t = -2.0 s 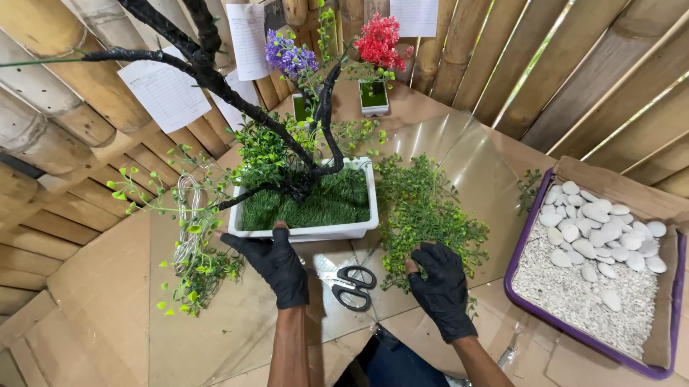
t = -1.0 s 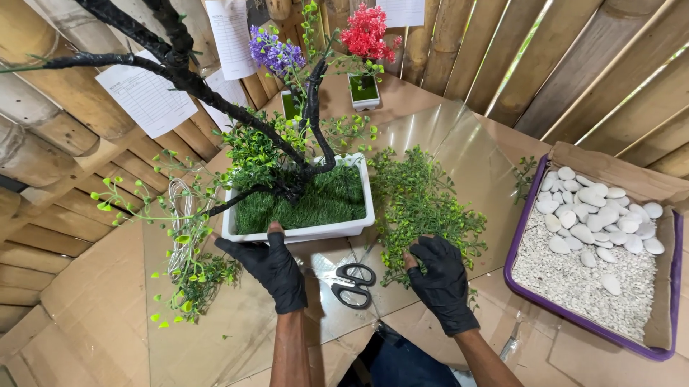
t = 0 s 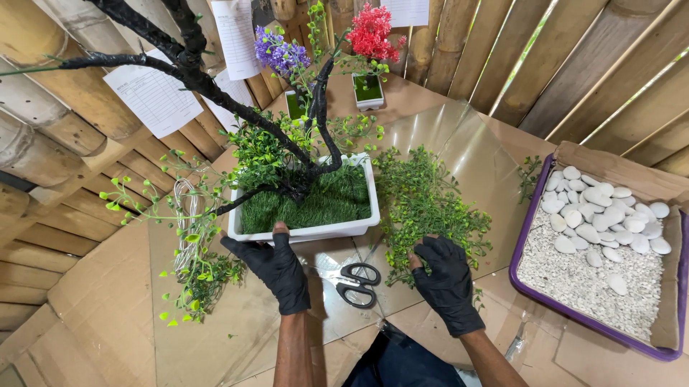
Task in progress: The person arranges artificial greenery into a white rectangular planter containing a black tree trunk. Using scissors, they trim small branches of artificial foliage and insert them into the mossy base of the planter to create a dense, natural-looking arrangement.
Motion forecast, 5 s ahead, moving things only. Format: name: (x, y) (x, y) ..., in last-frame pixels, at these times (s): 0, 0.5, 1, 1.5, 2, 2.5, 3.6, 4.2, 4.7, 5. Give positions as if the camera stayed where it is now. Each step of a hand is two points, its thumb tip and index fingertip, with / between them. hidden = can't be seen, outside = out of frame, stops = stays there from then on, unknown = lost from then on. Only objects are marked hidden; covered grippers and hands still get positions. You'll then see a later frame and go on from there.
left hand: (283, 218)/(222, 233) (281, 221)/(220, 235) (281, 225)/(222, 236) (283, 219)/(221, 233) (280, 223)/(221, 236) (280, 220)/(218, 236) (424, 231)/(416, 206) (408, 223)/(408, 221) (417, 220)/(413, 215) (417, 229)/(411, 213)
right hand: (407, 256)/(414, 245) (408, 255)/(415, 243) (421, 241)/(428, 226) (403, 259)/(409, 236) (403, 253)/(408, 236) (413, 234)/(415, 226) (447, 207)/(440, 201) (450, 220)/(449, 205) (449, 217)/(456, 196) (449, 214)/(459, 207)

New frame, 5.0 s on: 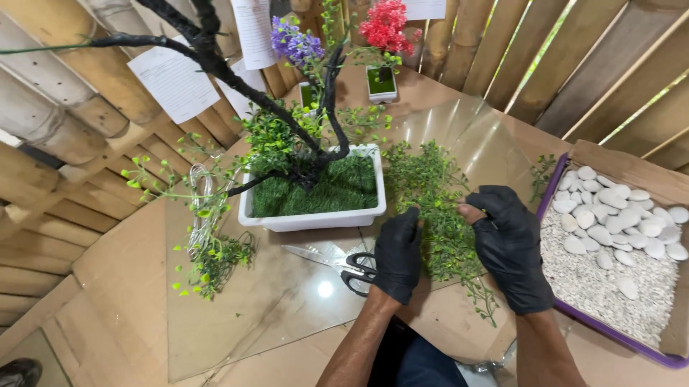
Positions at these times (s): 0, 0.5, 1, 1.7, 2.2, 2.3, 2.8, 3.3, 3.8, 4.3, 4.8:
small green leafy sprig: (444, 204) (473, 187) (397, 246) (362, 262) (372, 269) (372, 266) (372, 264) (392, 221) (360, 166) (354, 161) (355, 162)
left hand: (422, 223)/(417, 207) (418, 231)/(405, 203) (411, 257)/(405, 239) (381, 262)/(379, 257) (363, 271)/(359, 253) (362, 271)/(360, 253) (364, 268)/(363, 252) (356, 252)/(351, 231) (322, 186)/(312, 171) (328, 171)/(317, 157) (324, 171)/(317, 161)
right hand: (453, 207)/(464, 200) (501, 196)/(499, 192) (430, 246)/(431, 233) (395, 263)/(396, 253) (394, 275)/(395, 247) (393, 276)/(398, 247) (382, 273)/(380, 247) (373, 235)/(372, 233) (351, 165)/(352, 160) (345, 160)/(347, 157) (340, 161)/(344, 157)

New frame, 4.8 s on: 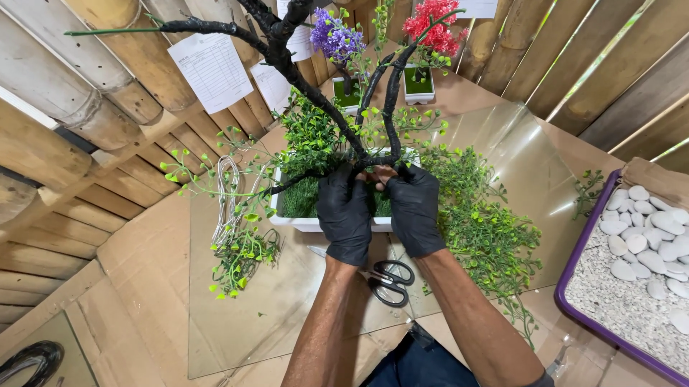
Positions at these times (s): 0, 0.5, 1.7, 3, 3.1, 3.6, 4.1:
right hand: (376, 165)/(380, 160) (377, 165)/(379, 162) (372, 165)/(376, 163) (368, 172)/(379, 169) (373, 177)/(381, 170) (426, 193)/(428, 179) (536, 214)/(532, 209)

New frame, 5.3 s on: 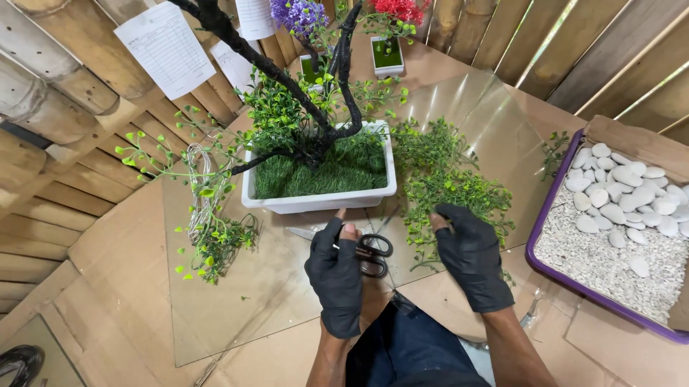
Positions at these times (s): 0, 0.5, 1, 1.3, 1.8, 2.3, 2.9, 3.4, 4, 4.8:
small green leafy sprig: hidden (443, 240) (435, 242) (415, 231) (322, 180) (381, 190) (362, 182) (370, 165) (368, 163) (370, 158)
left hand: (350, 230)/(340, 211) (406, 243)/(391, 209) (407, 257)/(410, 238) (386, 247)/(391, 234) (327, 213)/(325, 197) (341, 206)/(337, 183) (315, 181)/(313, 168) (318, 160)/(316, 156) (318, 157)/(315, 154) (321, 164)/(317, 147)
right hand: (434, 216)/(437, 207) (466, 214)/(460, 214) (451, 230)/(447, 221) (425, 233)/(418, 219) (389, 223)/(393, 190) (339, 224)/(353, 179) (341, 176)/(348, 165) (345, 166)/(352, 155) (339, 163)/(349, 154) (338, 154)/(344, 148)

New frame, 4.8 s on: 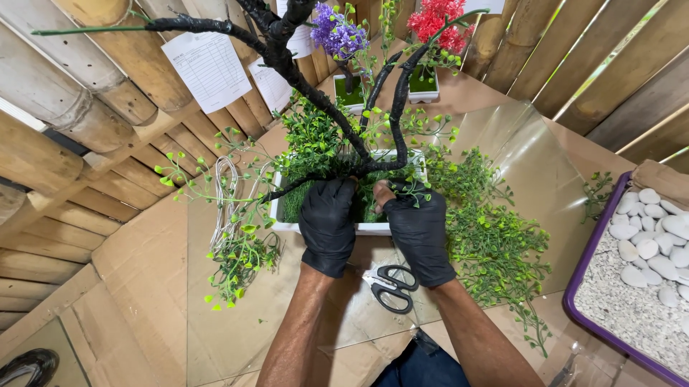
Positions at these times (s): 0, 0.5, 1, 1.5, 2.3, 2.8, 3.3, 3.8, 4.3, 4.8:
right hand: (375, 185)/(380, 178) (376, 182)/(373, 177) (365, 186)/(375, 178) (373, 184)/(383, 175) (366, 185)/(374, 176) (366, 185)/(373, 178) (361, 185)/(372, 176) stops

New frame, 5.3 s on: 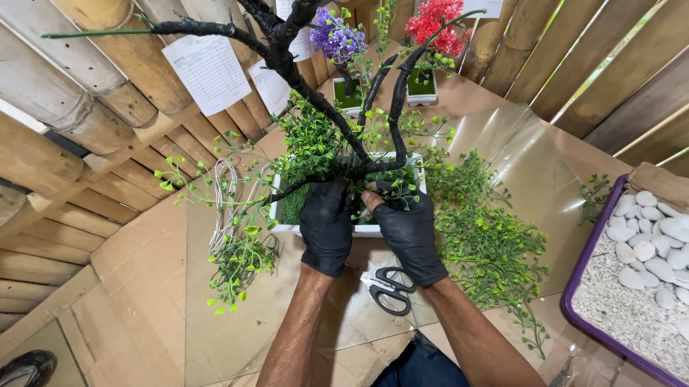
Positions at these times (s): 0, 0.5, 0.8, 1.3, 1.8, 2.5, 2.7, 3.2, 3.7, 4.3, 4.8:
small green leafy sprig: (397, 191) (395, 189) (395, 186) (381, 191) (376, 192) (380, 187) (383, 186) (388, 180) (387, 200) (374, 206) (379, 200)
left hand: (351, 194)/(347, 178) (347, 182)/(332, 167) (349, 186)/(346, 176) (346, 181)/(346, 176) (350, 175)/(349, 168) (354, 174)/(351, 167) (357, 173)/(355, 169) (352, 172)/(351, 169) (357, 175)/(357, 175) stops
right hand: (361, 192)/(372, 181) (368, 195)/(368, 179) (334, 190)/(361, 182) (345, 185)/(367, 182) (343, 182)/(361, 180) (348, 184)/(371, 180) (357, 185)/(385, 181) (354, 182)/(377, 182) (350, 187)/(372, 187) (344, 190)/(359, 185) (345, 187)/(373, 178)

